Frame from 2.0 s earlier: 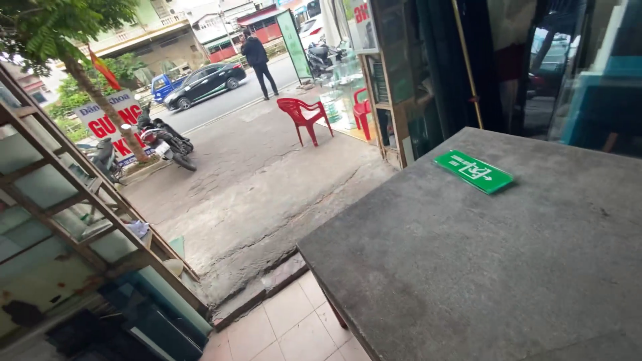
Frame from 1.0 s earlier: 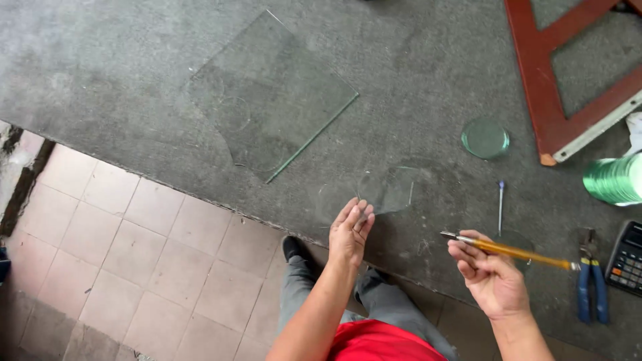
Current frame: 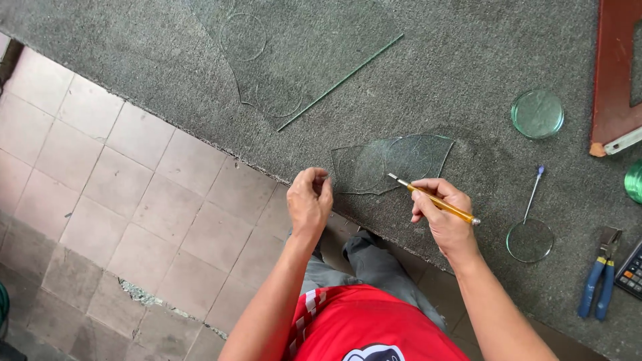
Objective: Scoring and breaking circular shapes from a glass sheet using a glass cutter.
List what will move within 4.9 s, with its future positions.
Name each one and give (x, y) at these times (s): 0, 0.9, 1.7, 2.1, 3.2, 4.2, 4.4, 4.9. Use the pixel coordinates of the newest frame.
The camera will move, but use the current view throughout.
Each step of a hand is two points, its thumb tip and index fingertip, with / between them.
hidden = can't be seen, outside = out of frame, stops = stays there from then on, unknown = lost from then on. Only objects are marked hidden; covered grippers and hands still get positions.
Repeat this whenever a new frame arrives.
yellow-handled glass cutter: (435, 200) (421, 199) (414, 226) (467, 233) (433, 230) (426, 221) (387, 236) (396, 330)
small glass piece with circle outline: (389, 165) (389, 165) (389, 165) (400, 164) (410, 180) (327, 193) (329, 213) (363, 267)
left hand: (327, 180)/(325, 175) (344, 157)/(328, 160) (347, 166)/(327, 157) (370, 165)/(334, 160) (373, 179)/(372, 177) (318, 192)/(312, 194) (319, 204)/(310, 201) (355, 266)/(349, 266)
right hand: (413, 192)/(414, 185) (402, 184)/(406, 186) (398, 205)/(405, 212) (438, 227)/(434, 228) (436, 230)/(428, 231) (408, 216)/(399, 227) (396, 247)/(393, 251) (393, 343)/(394, 336)

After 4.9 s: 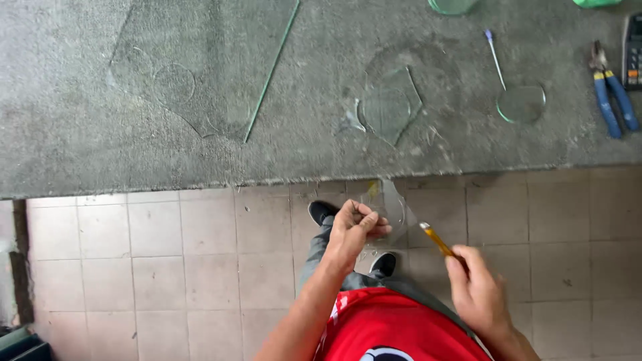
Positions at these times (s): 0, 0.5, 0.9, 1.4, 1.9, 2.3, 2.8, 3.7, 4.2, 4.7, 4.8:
yellow-handled glass cutter: (443, 247) (514, 308) (529, 306) (547, 317) (517, 312) (521, 326) (500, 319) (519, 310) (483, 242) (582, 113) (582, 111)
small glass piece with circle outline: (383, 211) (452, 273) (463, 289) (466, 282) (473, 278) (469, 283) (460, 275) (457, 271) (440, 250) (540, 112) (543, 111)
left hand: (374, 213)/(368, 216) (437, 281)/(431, 277) (460, 301)/(457, 294) (459, 285)/(453, 279) (461, 282)/(449, 280) (455, 283)/(448, 286) (454, 275)/(437, 278) (445, 274)/(434, 270) (433, 252)/(426, 246) (350, 133)/(335, 127) (355, 127)/(339, 122)
right hand: (447, 259)/(446, 254) (519, 330)/(519, 321) (535, 326)/(537, 318) (544, 327)/(546, 319) (517, 333)/(518, 325) (519, 339)/(516, 330) (502, 343)/(504, 334) (516, 328)/(512, 327) (461, 254)/(466, 257) (549, 121)/(558, 135) (555, 117)/(566, 122)

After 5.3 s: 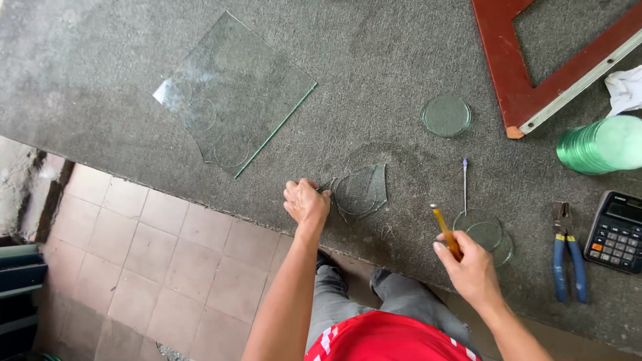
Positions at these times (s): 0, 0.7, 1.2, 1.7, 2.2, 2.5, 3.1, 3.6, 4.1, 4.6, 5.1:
yellow-handled glass cutter: (447, 235) (462, 221) (437, 212) (413, 217) (406, 217) (406, 219) (459, 264) (380, 344) outside outside (457, 331)
small glass piece with circle outline: (361, 192) (361, 192) (361, 192) (361, 192) (361, 192) (361, 192) (370, 189) (368, 273) (371, 321) (383, 318) (435, 292)
left hand: (328, 191)/(314, 188) (309, 248)/(297, 249) (333, 180)/(320, 179) (340, 181)/(320, 178) (340, 183)/(320, 178) (347, 187)/(326, 177) (361, 204)/(343, 187) (352, 273)/(352, 270) (367, 317)/(366, 312) (376, 323)/(371, 314) (337, 289)/(340, 280)
right hand: (438, 246)/(440, 243) (446, 217)/(434, 225) (416, 206)/(415, 205) (394, 208)/(393, 204) (388, 205)/(395, 210) (388, 208)/(396, 211) (440, 265)/(433, 262) (387, 359)/(380, 351) outside outside (439, 312)/(441, 319)

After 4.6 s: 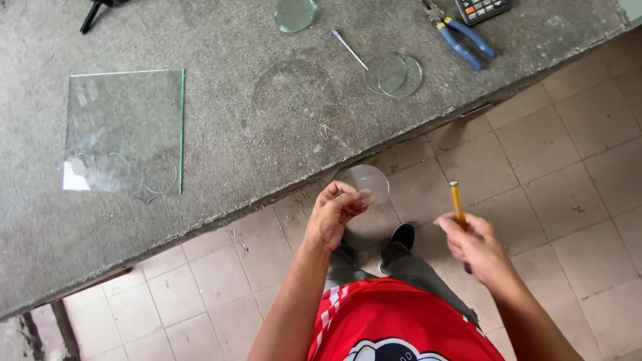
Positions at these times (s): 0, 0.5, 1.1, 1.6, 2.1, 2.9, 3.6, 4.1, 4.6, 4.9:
yellow-handled glass cutter: (459, 221) (424, 149) (430, 66) (408, 63) (476, 39) (422, 82) (329, 102) (265, 117) (243, 126) (257, 111)
small glass piece with circle outline: (400, 76) (400, 76) (401, 72) (385, 77) (307, 10) outside hidden hidden hidden hidden
small glass piece with circle outline: (364, 188) (387, 140) (405, 76) (387, 82) (306, 15) outside hidden hidden hidden hidden
round glass disc: (385, 74) (385, 74) (392, 74) (384, 77) (306, 17) outside hidden hidden hidden hidden
left hand: (361, 194)/(354, 193) (313, 195)/(313, 191) (376, 98)/(359, 91) (382, 95)/(364, 93) (294, 30)/(283, 26) (319, 16)/outside (202, 143)/(192, 145) (135, 192)/(138, 195) (121, 181)/(137, 201) (124, 181)/(126, 190)
right hand: (440, 220)/(438, 226) (401, 149)/(407, 153) (414, 85)/(427, 74) (397, 84)/(411, 75) (473, 34)/(476, 18) (421, 85)/(414, 73) unknown

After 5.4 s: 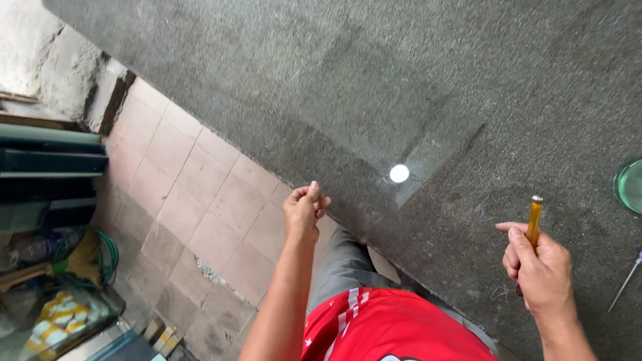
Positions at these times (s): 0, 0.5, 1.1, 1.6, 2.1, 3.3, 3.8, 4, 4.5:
yellow-handled glass cutter: (532, 235) (506, 195) (513, 160) (518, 138) (525, 107) (578, 208) (521, 253) (520, 239) (496, 129)
large glass sheet: (376, 130) (374, 152) (393, 161) (406, 149) (400, 134) (393, 135) stops
left hand: (315, 183)/(313, 192) (321, 204)/(322, 211) (348, 221)/(348, 232) (299, 114)/(294, 113) (318, 70)/(318, 77) (329, 103)/(320, 118) (334, 92)/(307, 52) (340, 85)/(311, 46) (338, 87)/(312, 46)
right hand: (514, 230)/(499, 228) (481, 179)/(470, 184) (481, 160)/(483, 165) (489, 145)/(484, 149) (493, 117)/(488, 119) (566, 189)/(541, 194) (510, 231)/(512, 234) (510, 216)/(509, 218) (480, 111)/(486, 112)

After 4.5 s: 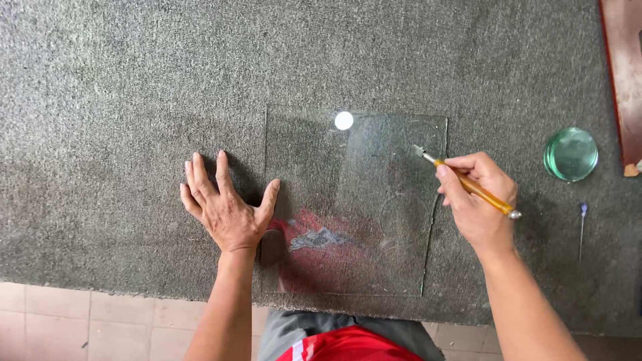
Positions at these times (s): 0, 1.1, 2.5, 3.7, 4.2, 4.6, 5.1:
yellow-handled glass cutter: (468, 183) (488, 196) (399, 338) (495, 257) (526, 241) (544, 264) (536, 279)
large glass sheet: (349, 203) (349, 203) (349, 203) (346, 201) (381, 223) (355, 194) (357, 197)
left hand: (275, 183)/(222, 154) (277, 180)/(223, 155) (285, 212)/(232, 183) (291, 193)/(250, 203) (286, 221)/(279, 246) (266, 225)/(271, 248) (260, 225)/(261, 242)
right hand: (444, 168)/(448, 166) (460, 179)/(461, 187) (385, 313)/(389, 318) (499, 271)/(499, 260) (516, 242)/(516, 258) (536, 252)/(511, 260) (512, 265)/(512, 265)

